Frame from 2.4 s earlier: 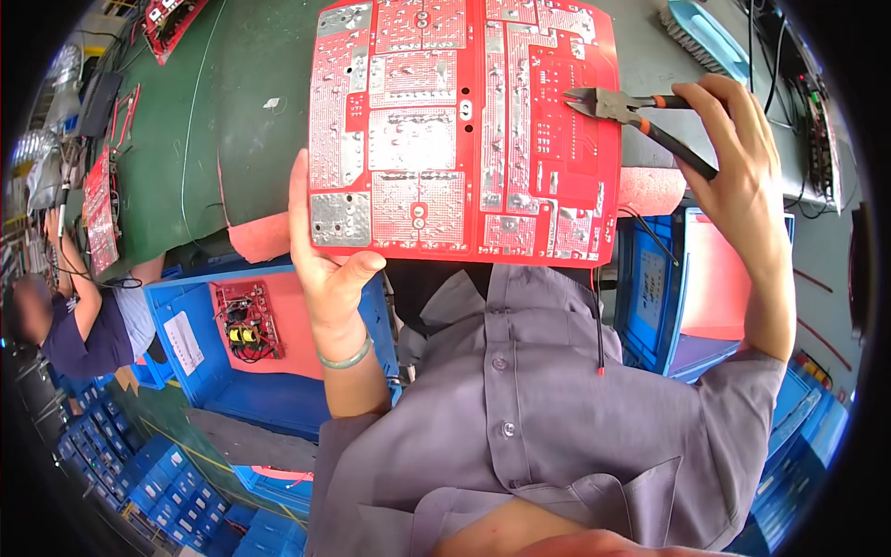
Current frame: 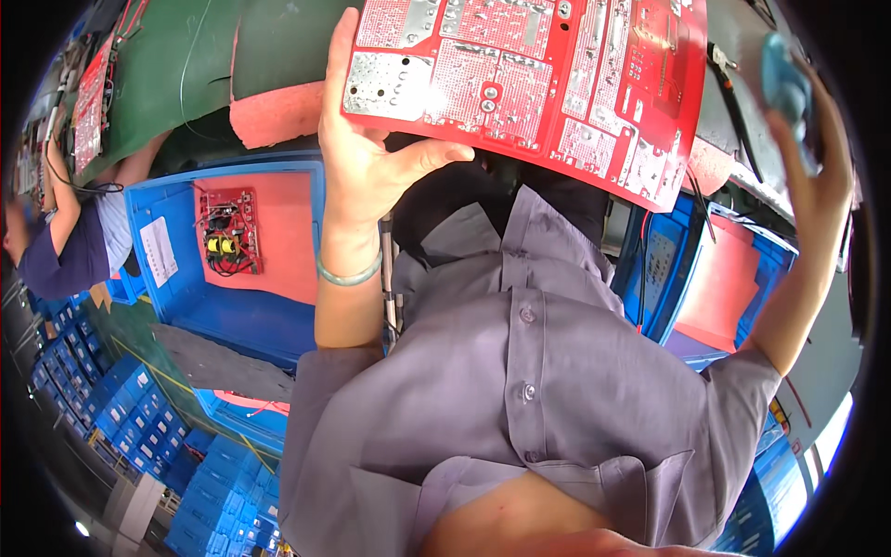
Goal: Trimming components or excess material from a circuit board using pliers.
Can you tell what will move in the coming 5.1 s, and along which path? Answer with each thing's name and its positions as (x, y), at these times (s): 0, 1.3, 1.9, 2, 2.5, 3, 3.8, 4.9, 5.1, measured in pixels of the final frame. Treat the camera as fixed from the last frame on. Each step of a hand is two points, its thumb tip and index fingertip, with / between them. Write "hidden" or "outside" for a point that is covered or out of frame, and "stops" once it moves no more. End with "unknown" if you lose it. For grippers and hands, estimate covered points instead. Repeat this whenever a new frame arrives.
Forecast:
large red circuit board: (536, 70) (573, 37) outside (568, 7) (562, 66) (559, 74) (553, 80) stops
cutting pliers with black and orange handles: (729, 86) (729, 86) (755, 104) (769, 98) (694, 196) (680, 193) (678, 195) (669, 186) (664, 184)
light blue scrub brush: (787, 86) hidden (757, 30) stops
left hand: (470, 155)/(359, 16) (495, 90)/outside outside (491, 37)/outside (499, 153)/(366, 38) (503, 158)/(364, 41) stops

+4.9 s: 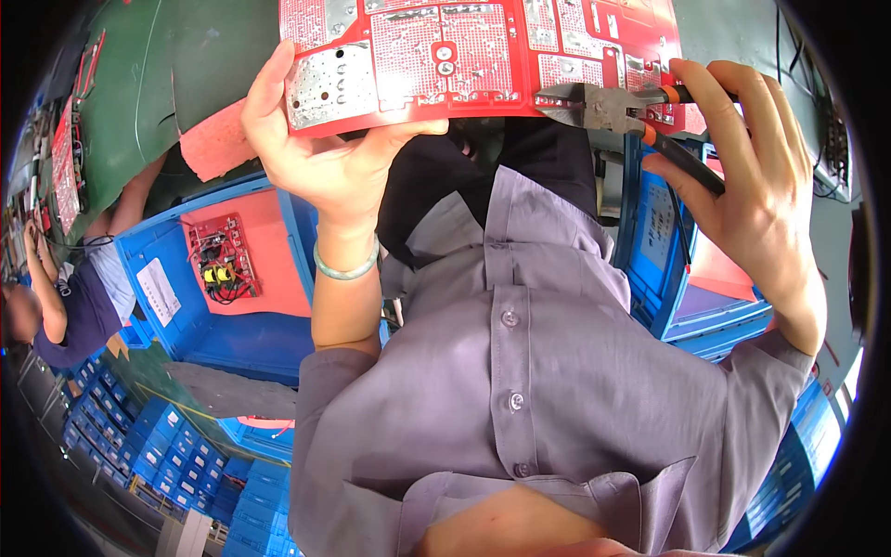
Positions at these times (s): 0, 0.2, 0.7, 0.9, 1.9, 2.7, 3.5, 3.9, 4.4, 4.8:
cutting pliers with black and orange handles: (645, 117) (629, 113) (634, 122) (614, 206) (578, 173) (487, 124) (708, 142) (694, 131) stops
right hand: (677, 159)/(683, 65) (664, 146)/(677, 64) (676, 150)/(684, 90) (666, 198)/(663, 120) (644, 185)/(644, 111) (628, 156)/(602, 68) (712, 186)/(726, 101) (707, 176)/(716, 95) (704, 153)/(718, 99) (698, 161)/(709, 107)

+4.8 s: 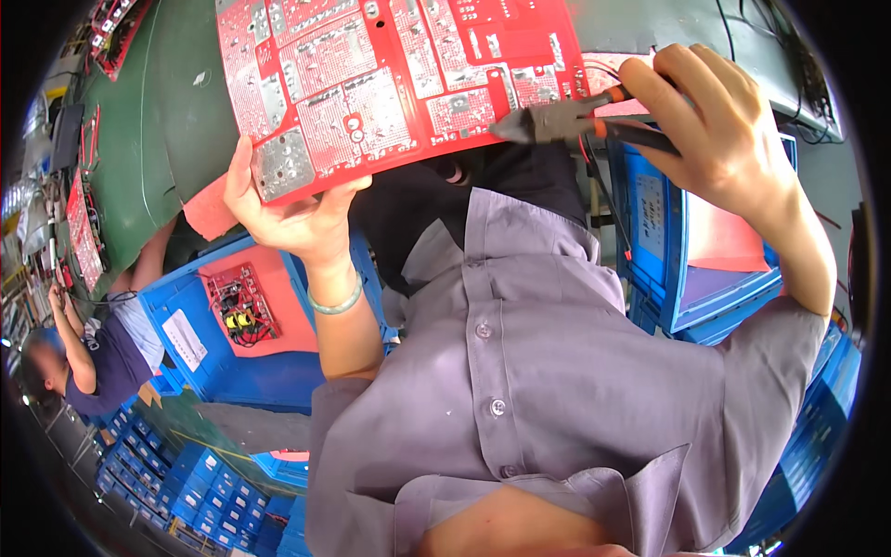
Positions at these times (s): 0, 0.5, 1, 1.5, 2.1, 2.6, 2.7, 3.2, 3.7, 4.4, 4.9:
large red circuit board: (397, 70) (400, 73) (394, 58) (396, 45) (392, 44) (381, 32) (366, 37) (365, 27) (375, 33) stops
cutting pliers with black and orange handles: (596, 118) (643, 128) outside outside stops
light blue scrub brush: hidden hidden hidden outside outside outside (285, 70) outside outside outside (416, 139)
left hand: (368, 179)/(238, 141) (367, 182)/(233, 143) (264, 162)/(230, 121) (237, 164)/(268, 119) (282, 186)/(319, 160) (345, 171)/(323, 132) (348, 174)/(321, 130) (300, 168)/(268, 120) (301, 85)/(279, 36) (297, 92)/(278, 38) (281, 86)/(272, 42)
right hand: (647, 143)/(636, 84) (674, 150)/(672, 81) outside unknown

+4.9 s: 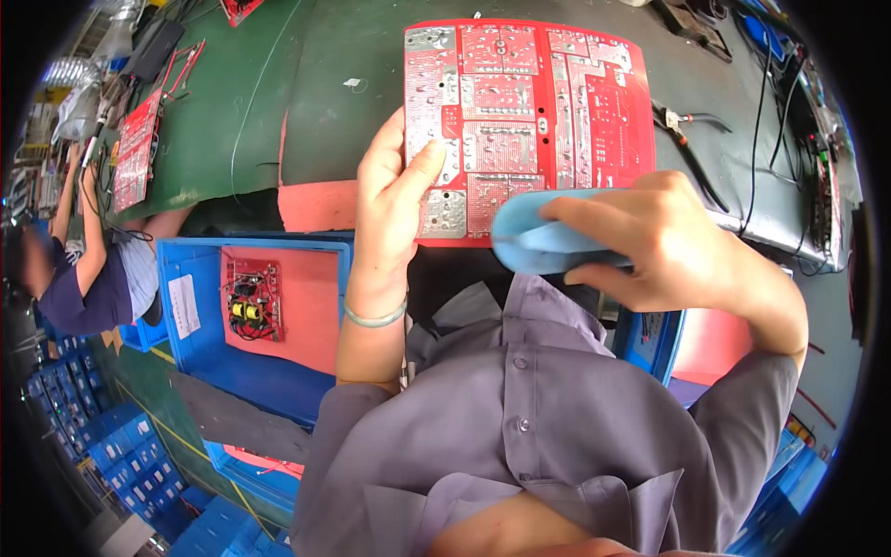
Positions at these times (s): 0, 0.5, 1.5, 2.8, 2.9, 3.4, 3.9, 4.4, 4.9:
large red circuit board: (529, 132) (527, 144) (548, 149) (542, 151) (542, 151) (542, 149) (544, 148) (541, 150) (552, 149)
cutting pliers with black and orange handles: (682, 132) (682, 132) (652, 173) (638, 170) (637, 169) (644, 168) (622, 153) (619, 156) (717, 100)
light blue scrub brush: (557, 234) (690, 55) (713, 89) stops
left hand: (443, 137)/(441, 93) (440, 158)/(429, 109) (537, 251)/(487, 174) (541, 251)/(493, 176) (541, 249)/(491, 176) (540, 248)/(493, 173) (539, 249)/(493, 177) stops
right hand: (597, 233)/(563, 166) (702, 66)/(714, 28) (687, 214)/(674, 143) (679, 200)/(670, 161) (681, 196)/(670, 158) (687, 209)/(674, 152) (673, 199)/(655, 134) (663, 193)/(654, 146) (734, 139)/(731, 87)

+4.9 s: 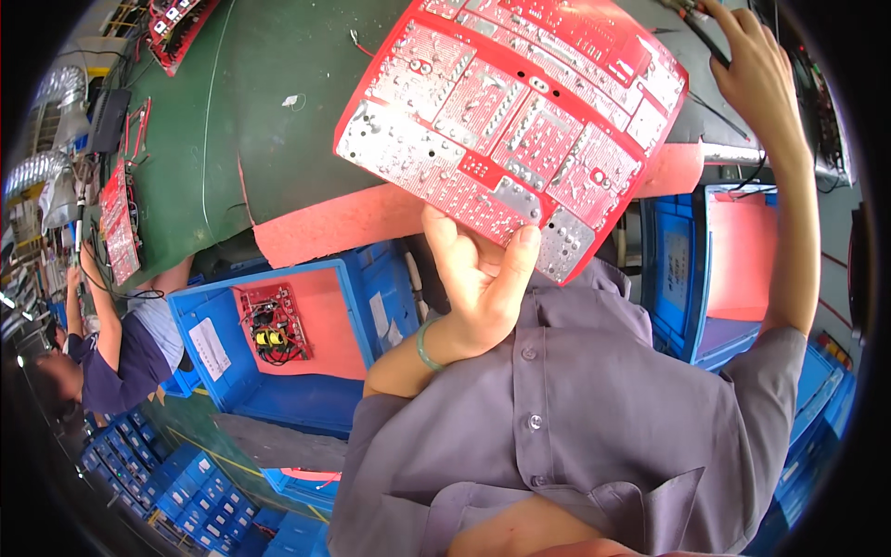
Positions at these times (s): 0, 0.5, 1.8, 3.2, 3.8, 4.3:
large red circuit board: (515, 118) (468, 110) (464, 120) (448, 134) (448, 142) (445, 145)
cutting pliers with black and orange handles: (692, 17) (662, 28) (699, 27) (551, 70) (537, 59) outside
left hand: (529, 231)/(463, 166) (419, 211)/(367, 137) (380, 205)/(360, 120) (400, 208)/(373, 107) (390, 206)/(370, 103) (387, 208)/(366, 111)
right hand: (722, 57)/outside (686, 58)/(681, 17) (691, 53)/(697, 23) (563, 47)/(431, 77) (536, 34)/(418, 74) (664, 6)/outside

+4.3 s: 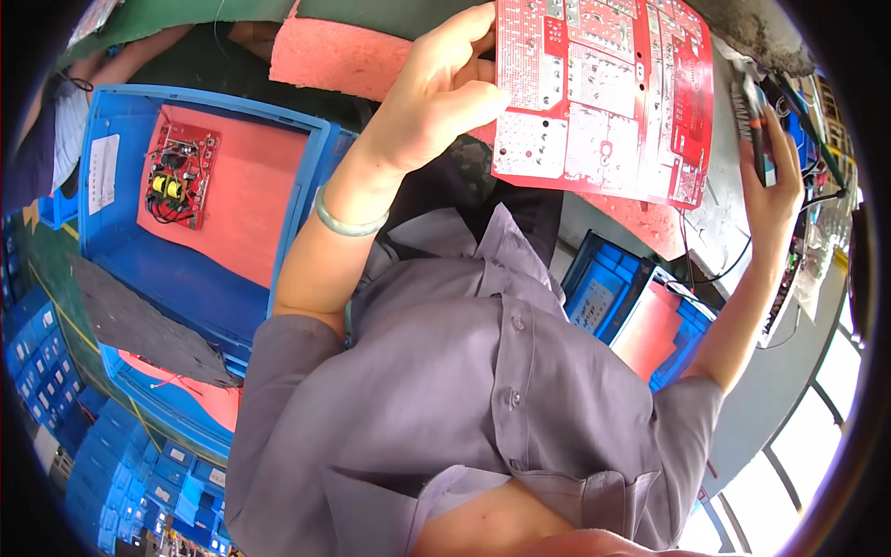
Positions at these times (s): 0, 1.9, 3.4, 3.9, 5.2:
cutting pliers with black and orange handles: (757, 120) (672, 132) (730, 157) stops
light blue scrub brush: (743, 111) (743, 111) (743, 111) (746, 113) (763, 148)
left hand: (528, 88)/(542, 8) (524, 91)/(534, 22) (520, 88)/(526, 19) (507, 44)/(531, 13) (489, 66)/(499, 22)
right hand: (750, 144)/(758, 107) (685, 173)/(673, 116) (716, 167)/(736, 149) (748, 117)/(766, 103) (757, 148)/(782, 138)

